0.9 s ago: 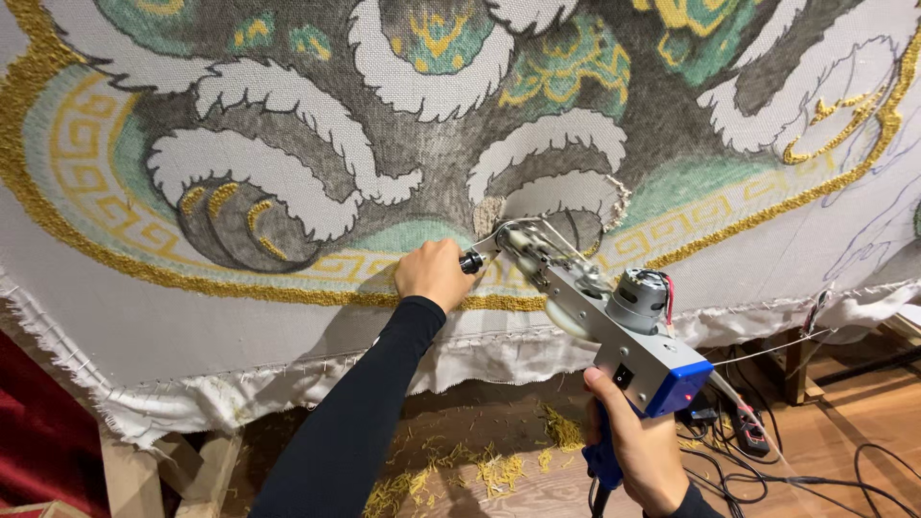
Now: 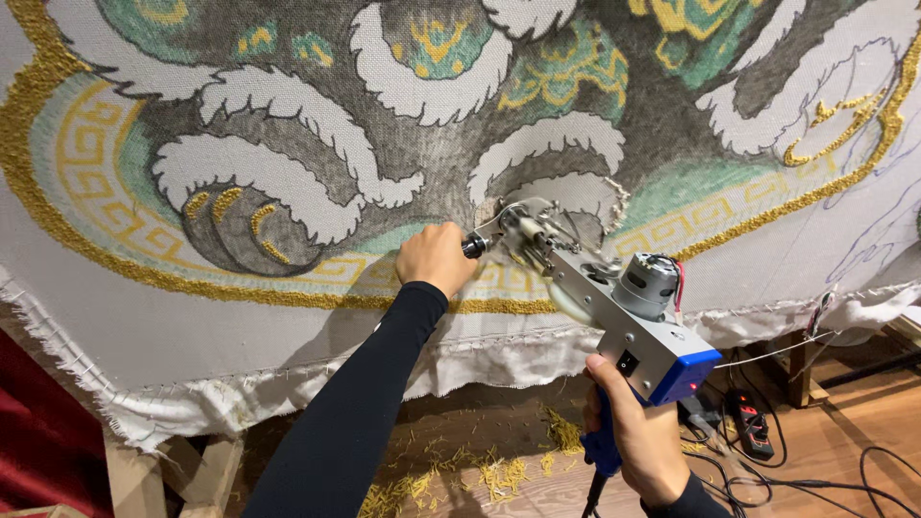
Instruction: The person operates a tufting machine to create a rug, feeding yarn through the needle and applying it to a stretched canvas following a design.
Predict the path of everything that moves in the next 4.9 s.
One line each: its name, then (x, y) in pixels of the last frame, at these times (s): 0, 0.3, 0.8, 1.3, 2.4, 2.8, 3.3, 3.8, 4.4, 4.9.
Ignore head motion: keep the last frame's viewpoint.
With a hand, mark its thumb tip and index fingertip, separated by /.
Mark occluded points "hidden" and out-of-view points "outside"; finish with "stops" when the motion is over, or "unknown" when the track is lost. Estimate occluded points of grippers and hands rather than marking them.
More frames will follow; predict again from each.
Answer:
silver and blue tufting gun: (619, 317) (622, 312) (696, 298) (818, 317) (803, 241) (711, 212) (700, 211) (657, 245) (653, 225) (744, 270)
cream yarn strand: (770, 351) (770, 351) (658, 393) (741, 430) (696, 426) (786, 481) (850, 359) (805, 107) (517, 441) (543, 462)
left hand: (469, 260)/(456, 255) (473, 254)/(460, 247) (575, 280)/(566, 273) (672, 319)/(664, 320) (637, 283)/(649, 284) (562, 264)/(574, 264) (543, 251)/(554, 250) (508, 250)/(513, 250) (501, 248)/(511, 244) (578, 272)/(588, 272)
right hand: (595, 363)/(597, 372) (598, 358)/(597, 369) (710, 365)/(711, 369) (884, 392)/(822, 390) (724, 395)/(685, 362) outside outside/(916, 243) (742, 63)/(738, 78) (748, 287)/(695, 274) (827, 334)/(755, 325)

